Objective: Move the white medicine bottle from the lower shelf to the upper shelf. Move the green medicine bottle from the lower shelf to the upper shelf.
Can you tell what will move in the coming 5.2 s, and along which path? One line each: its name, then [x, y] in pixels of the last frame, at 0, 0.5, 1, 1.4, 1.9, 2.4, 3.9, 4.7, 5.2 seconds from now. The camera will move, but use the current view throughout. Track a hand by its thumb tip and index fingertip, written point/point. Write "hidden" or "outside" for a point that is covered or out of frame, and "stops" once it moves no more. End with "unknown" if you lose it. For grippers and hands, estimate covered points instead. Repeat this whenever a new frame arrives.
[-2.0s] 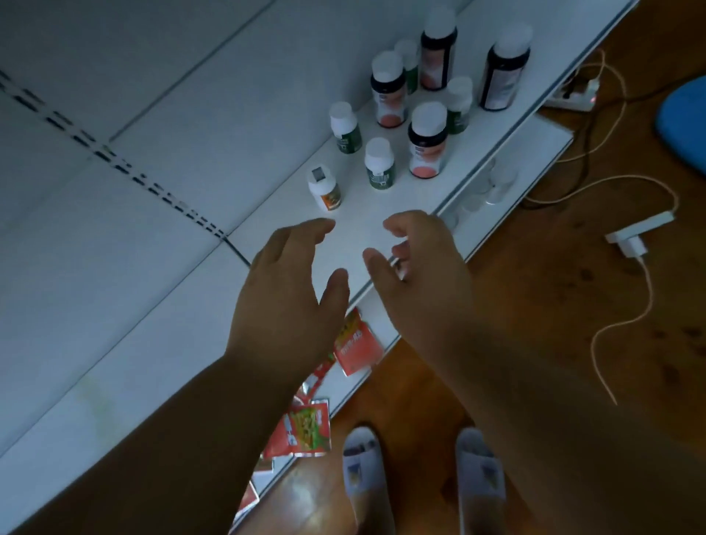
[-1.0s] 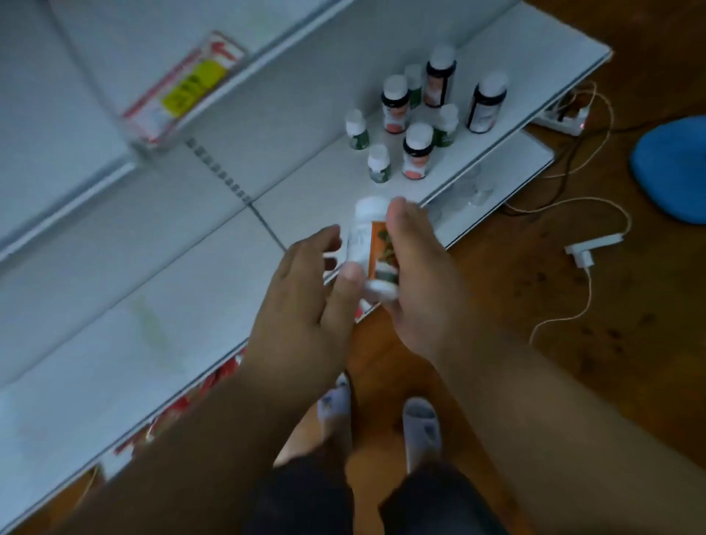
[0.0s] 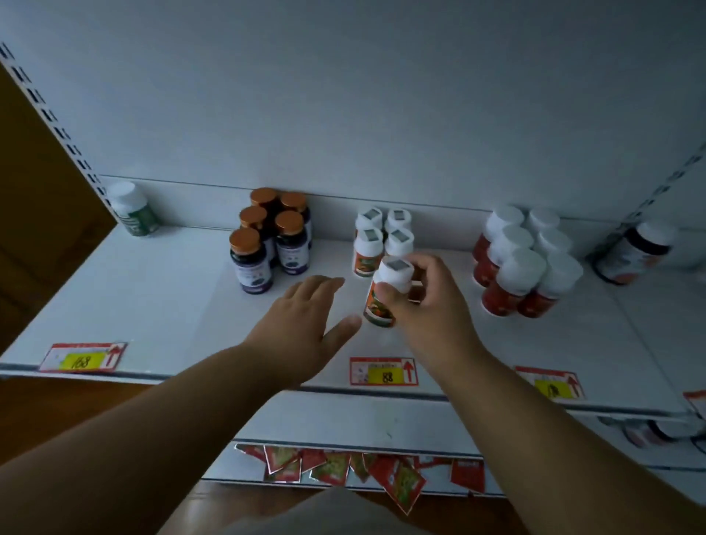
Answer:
white medicine bottle with orange label: [387, 290] [365, 272] stops
green-label medicine bottle: [612, 411] [612, 411] [612, 411] [612, 411] [612, 411] [612, 411] outside [93, 446] outside
left hand: [365, 318]/[346, 274] [372, 306]/[346, 262] [371, 305]/[344, 259] [469, 378]/[457, 332] outside outside outside outside/[70, 399] outside
right hand: [376, 285]/[396, 259] [359, 277]/[372, 251] [360, 277]/[382, 255] [496, 354]/[500, 336] outside outside outside [98, 371]/[94, 339] outside/[14, 205]

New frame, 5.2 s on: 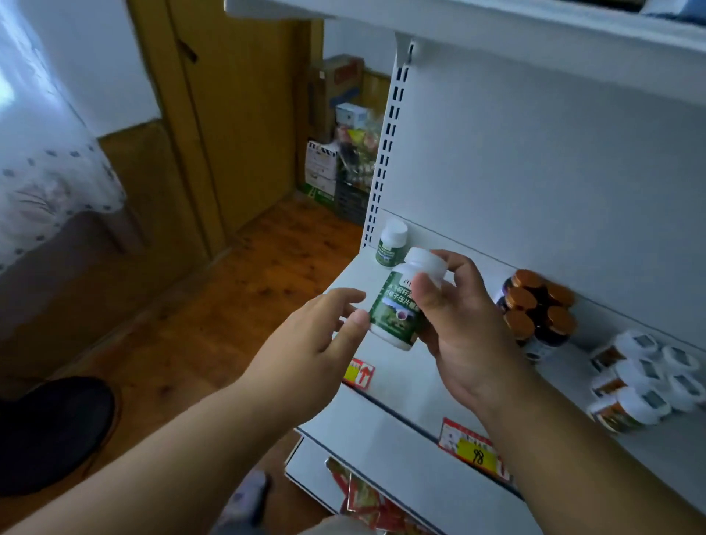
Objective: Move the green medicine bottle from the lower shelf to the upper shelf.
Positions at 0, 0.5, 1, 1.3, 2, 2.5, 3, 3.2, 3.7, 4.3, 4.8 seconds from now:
green-label medicine bottle: [404, 299] [419, 277] [418, 257] stops
left hand: [364, 304]/[370, 286] [380, 283]/[368, 253] [389, 280]/[375, 244] [389, 280]/[374, 244] [442, 464]/[486, 412] outside unknown
right hand: [405, 279]/[416, 255] [406, 278]/[435, 263] [416, 262]/[432, 241] [413, 263]/[428, 239] [503, 455]/[562, 447] unknown

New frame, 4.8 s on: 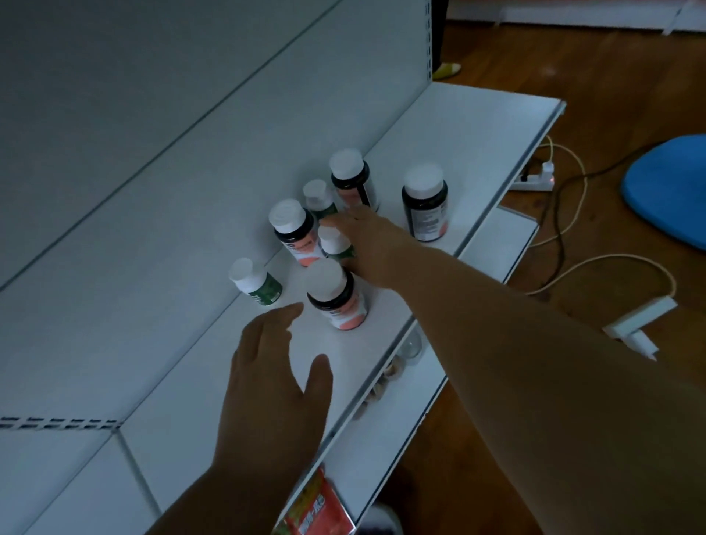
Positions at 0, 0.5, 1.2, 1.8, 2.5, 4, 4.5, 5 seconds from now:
green-label medicine bottle: [336, 243] [408, 272] hidden hidden hidden hidden hidden hidden
left hand: [326, 357]/[302, 302] [336, 379]/[309, 311] unknown
right hand: [338, 259]/[322, 219] [419, 257]/[423, 239] unknown

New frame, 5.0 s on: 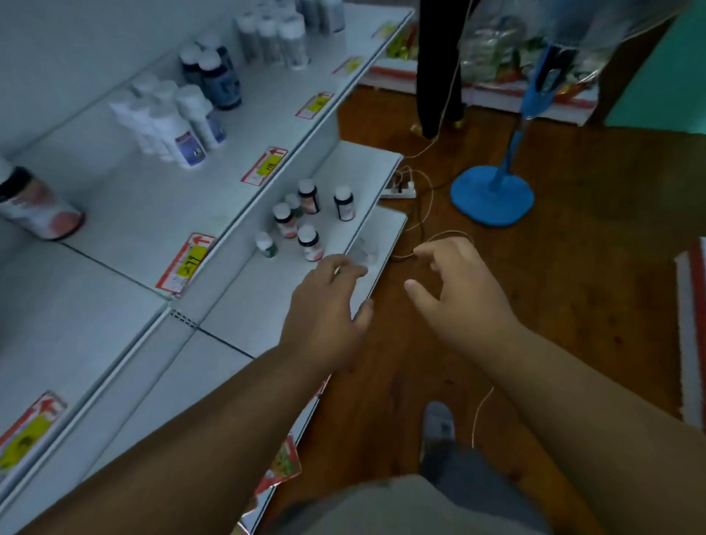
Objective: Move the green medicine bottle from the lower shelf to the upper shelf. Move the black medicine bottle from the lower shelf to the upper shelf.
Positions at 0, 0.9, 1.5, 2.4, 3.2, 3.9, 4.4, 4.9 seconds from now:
green-label medicine bottle: [266, 244] [266, 244] [332, 273] outside hidden hidden hidden hidden
left hand: [370, 295]/[362, 263] [274, 257]/[263, 240] [309, 270]/[297, 255] outside unknown
right hand: [405, 280]/[410, 246] [263, 257]/[275, 233] [329, 259]/[322, 268] outside unknown

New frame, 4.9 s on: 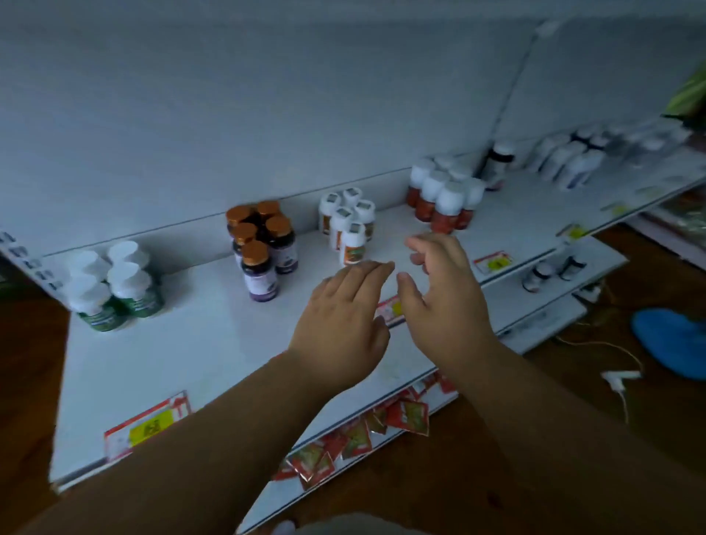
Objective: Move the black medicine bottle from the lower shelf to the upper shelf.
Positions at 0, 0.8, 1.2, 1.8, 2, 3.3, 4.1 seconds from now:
black medicine bottle with pink label: [537, 277] [537, 277] [537, 277] [537, 277] [538, 273] [695, 194] [587, 177]
left hand: [376, 321]/[384, 267] [652, 299]/[656, 284] [637, 283]/[632, 263] [545, 286]/[542, 272] [536, 286]/[533, 273] [694, 204]/[633, 198] [573, 207]/[557, 187]
right hand: [404, 273]/[406, 241] [697, 281]/outside [668, 277]/[668, 258] [542, 281]/[554, 269] [534, 277]/[543, 271] outside/[663, 182] [623, 151]/[591, 159]

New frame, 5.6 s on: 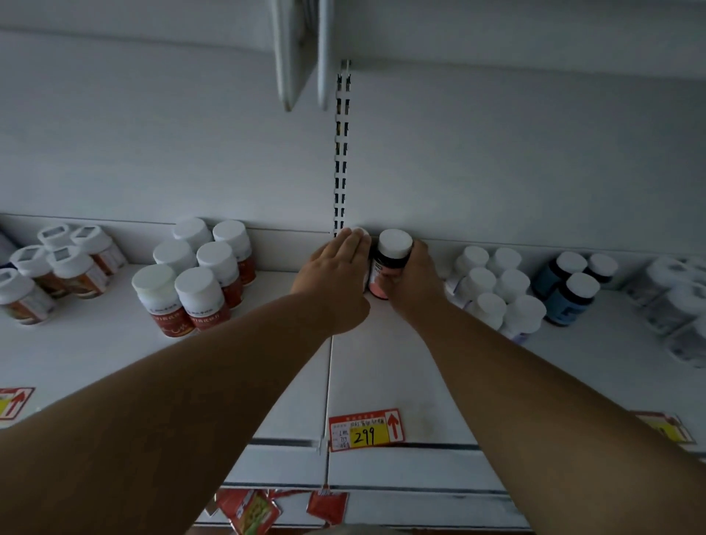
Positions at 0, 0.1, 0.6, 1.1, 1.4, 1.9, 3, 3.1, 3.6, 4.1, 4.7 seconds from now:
black medicine bottle with pink label: [553, 458] [553, 458] [553, 458] [553, 458] [553, 458] [554, 449] outside outside [355, 328] [342, 291] [334, 294]
left hand: [365, 290]/[366, 226] [363, 286]/[366, 222] [410, 418]/[445, 352] outside outside/[638, 527] [528, 481]/[542, 458] outside outside/[574, 504] [331, 380]/[313, 318] [353, 327]/[331, 279] [334, 378]/[326, 324]
right hand: [375, 272]/[402, 252] [371, 281]/[406, 251] [473, 409]/[502, 378] outside outside [532, 447]/[561, 448] outside outside [332, 342]/[366, 305] [326, 309]/[355, 274] [350, 350]/[382, 316]

